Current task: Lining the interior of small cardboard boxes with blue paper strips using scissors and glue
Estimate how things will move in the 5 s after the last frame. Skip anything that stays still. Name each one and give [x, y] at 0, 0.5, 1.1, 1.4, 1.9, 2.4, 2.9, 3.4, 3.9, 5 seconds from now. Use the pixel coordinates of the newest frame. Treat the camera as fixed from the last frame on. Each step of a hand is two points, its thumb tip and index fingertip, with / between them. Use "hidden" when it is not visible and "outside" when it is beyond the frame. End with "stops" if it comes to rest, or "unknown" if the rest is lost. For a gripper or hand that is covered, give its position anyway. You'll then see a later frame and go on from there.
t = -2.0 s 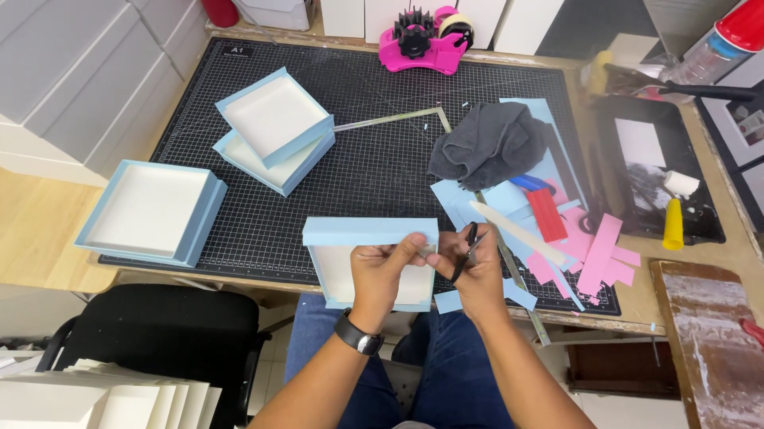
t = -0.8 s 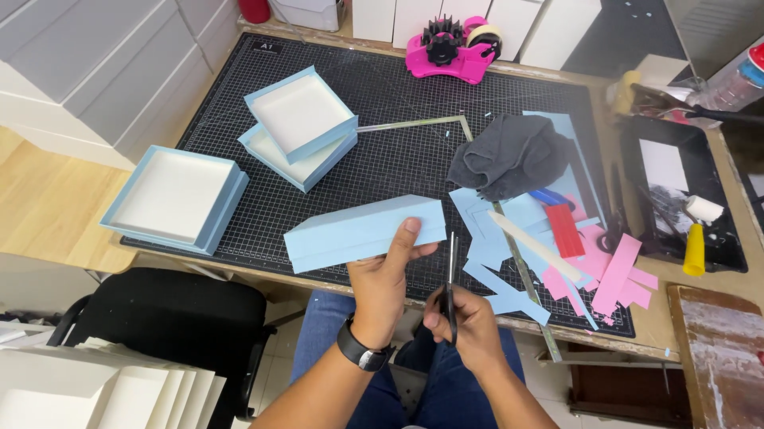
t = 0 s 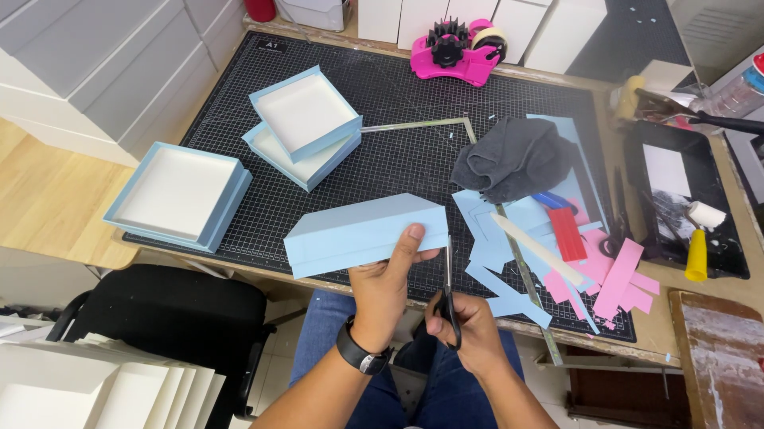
shallow blue and white cardboard box: [365, 235] [367, 237] [366, 243] [331, 223] [392, 232] [394, 236] [391, 233] [400, 233] stops
black-handled scissors: [450, 293] [477, 278] [523, 248] [526, 242] [546, 269] stops
yellow-handled glue roller: [700, 240] [700, 240] [700, 240] [700, 240] [700, 240] [700, 240] [700, 240] [700, 240] [700, 240] [724, 227]
white bone folder: [536, 248] [536, 248] [536, 248] [536, 248] [536, 248] [520, 232] [530, 241] stops
left hand: [417, 231]/[414, 217] [416, 233]/[414, 222] [417, 241]/[416, 239] [402, 232]/[407, 251] [445, 255]/[430, 270] [397, 234]/[399, 224] [378, 233]/[379, 204] [409, 218]/[416, 201] [430, 195]/[438, 192] [428, 194]/[435, 171]
right hand: [426, 320]/[431, 329] [439, 297]/[439, 299] [462, 251]/[498, 242] [511, 259]/[543, 250] [536, 300]/[570, 267] [530, 253]/[535, 238] [410, 242]/[425, 206] [473, 231]/[478, 212] [441, 252]/[443, 231] [732, 241]/[735, 234]

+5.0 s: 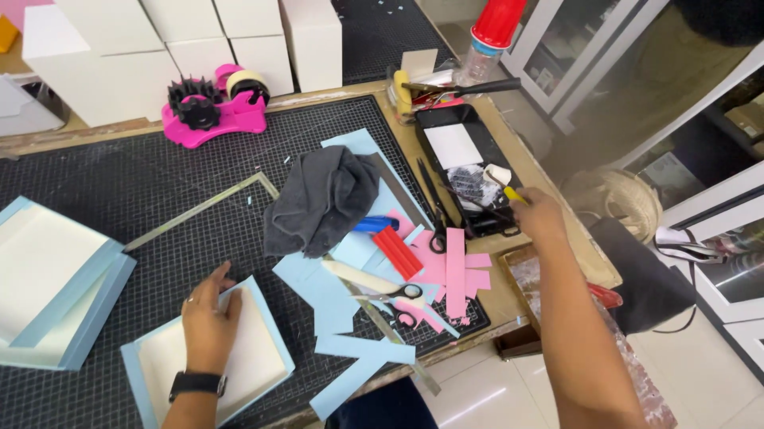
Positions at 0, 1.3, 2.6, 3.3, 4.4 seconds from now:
yellow-handled glue roller: [507, 189] [484, 167] [481, 180] [293, 346] [249, 320]
left hand: [233, 293]/[227, 265] [238, 293]/[232, 271] [236, 294]/[230, 269] [227, 305]/[216, 278] [224, 312]/[210, 261]
right hand: [515, 203]/[516, 193] [490, 176]/[489, 166] [494, 182]/[490, 179] [320, 369]/[298, 347] [265, 339]/[254, 315]

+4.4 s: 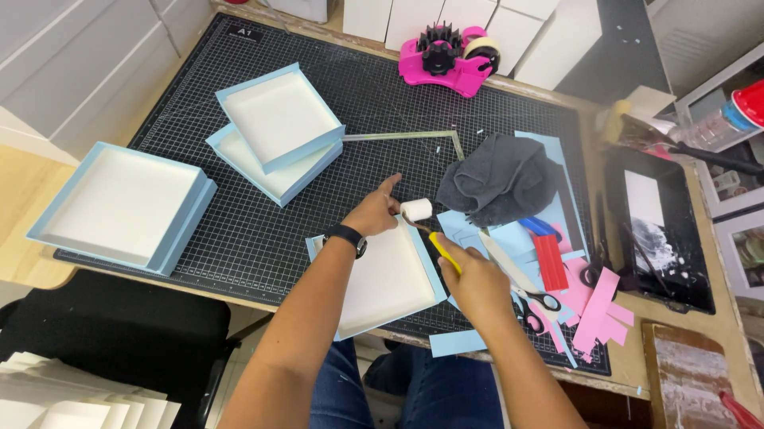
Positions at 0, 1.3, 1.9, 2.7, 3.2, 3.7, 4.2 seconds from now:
yellow-handled glue roller: [436, 240] [462, 293] [478, 307] [501, 307] [485, 321] [689, 275] [675, 280]
left hand: [393, 224]/[399, 179] [396, 221]/[403, 173] [396, 221]/[402, 172] [395, 220]/[403, 171] [396, 219]/[405, 171] [408, 196]/[402, 159] [432, 317]/[428, 279]
right hand: [444, 261]/[439, 238] [478, 320]/[468, 290] [496, 337]/[482, 307] [515, 336]/[507, 304] [504, 354]/[493, 318] [688, 291]/[698, 273] [489, 205]/[497, 201]

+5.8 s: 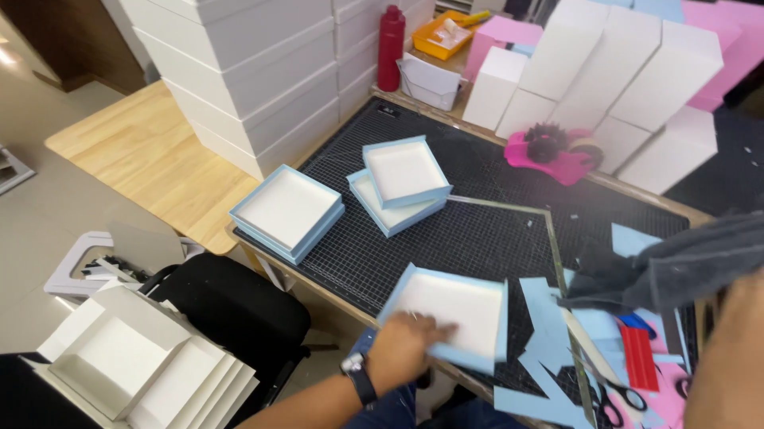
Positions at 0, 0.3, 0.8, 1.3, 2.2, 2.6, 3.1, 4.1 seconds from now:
shallow blue and white cardboard box: [446, 315] [473, 280] [469, 290] [464, 313] [445, 294] stops
dark gray cloth: hidden [601, 289] [568, 298] [556, 311] [610, 251] stops
white bone folder: [593, 352] [593, 352] [593, 352] [588, 342] [581, 329] [545, 340] [520, 382] [547, 328]
left hand: [431, 348]/[456, 328] [443, 326]/[450, 322] [445, 330]/[483, 312] [438, 341]/[480, 330] [511, 318]/[480, 311] [488, 330]/[480, 320] [493, 294]/[482, 317] [499, 305]/[484, 317]

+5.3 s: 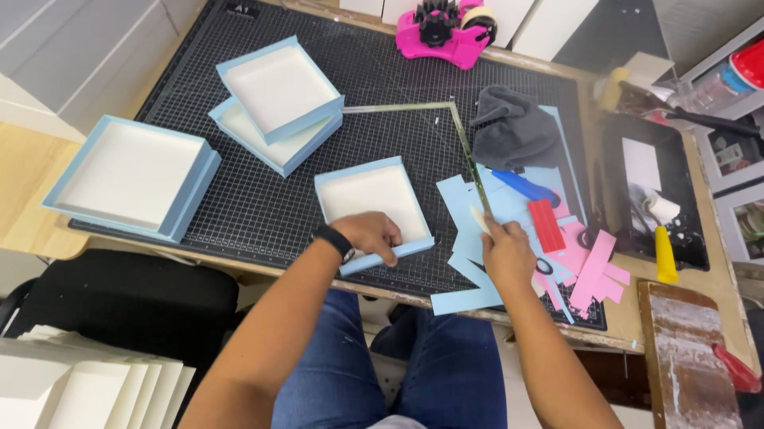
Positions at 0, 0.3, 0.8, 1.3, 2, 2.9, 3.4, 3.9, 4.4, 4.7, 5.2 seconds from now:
shallow blue and white cardboard box: [374, 212] [373, 212] [370, 211] [372, 211] [372, 214] [369, 211] [372, 211] [374, 206] [375, 207] [445, 202] [357, 201]
white bone folder: [486, 225] [504, 254] [504, 254] [504, 254] [504, 254] [504, 254] [504, 254] [504, 254] [497, 244] [505, 252] [483, 246]
left hand: [394, 265]/[397, 250] [387, 257]/[392, 239] [400, 260]/[396, 256] [401, 261]/[394, 254] [379, 264]/[375, 256] [342, 257]/[332, 245] [338, 258]/[331, 245] [345, 255]/[329, 247] [344, 191]/[330, 182] [404, 216]/[406, 198] [333, 228]/[319, 213]
right hand: [483, 236]/[486, 220] [453, 241]/[453, 237] [421, 262]/[406, 261] [415, 258]/[404, 255] [384, 260]/[385, 259] [342, 255]/[341, 253] [403, 262]/[411, 251] [409, 258]/[415, 249] [500, 262]/[512, 250] [503, 266]/[511, 251] [480, 273]/[481, 259]

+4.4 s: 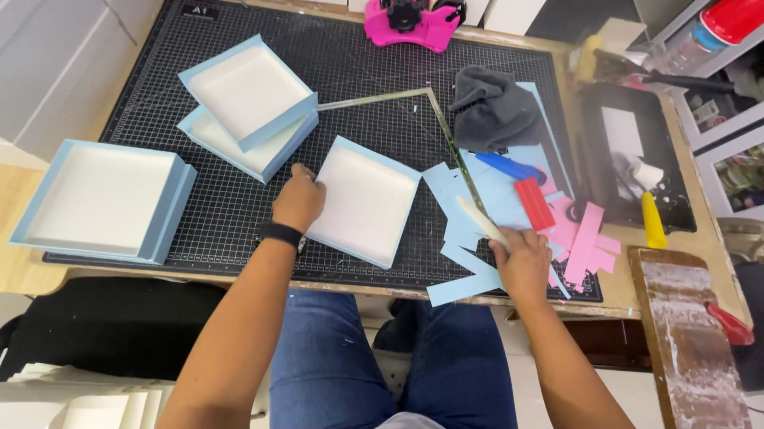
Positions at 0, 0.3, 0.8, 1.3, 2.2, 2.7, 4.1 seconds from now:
shallow blue and white cardboard box: [362, 201] [428, 191] [340, 199] [369, 210] [368, 189] stops
white bone folder: [487, 226] [497, 234] [472, 231] [400, 234] [388, 225] [370, 255] [358, 267]
left hand: [327, 189]/[312, 181] [388, 210]/[389, 191] [318, 228]/[302, 214] [333, 256]/[318, 229] [334, 239]/[314, 207] [344, 237]/[331, 211] [341, 240]/[332, 228]
right hand: [492, 245]/[503, 231] [495, 248]/[502, 232] [472, 258]/[472, 244] [407, 247]/[403, 225] [390, 247]/[386, 236] [385, 275]/[374, 253] [374, 278]/[372, 273]

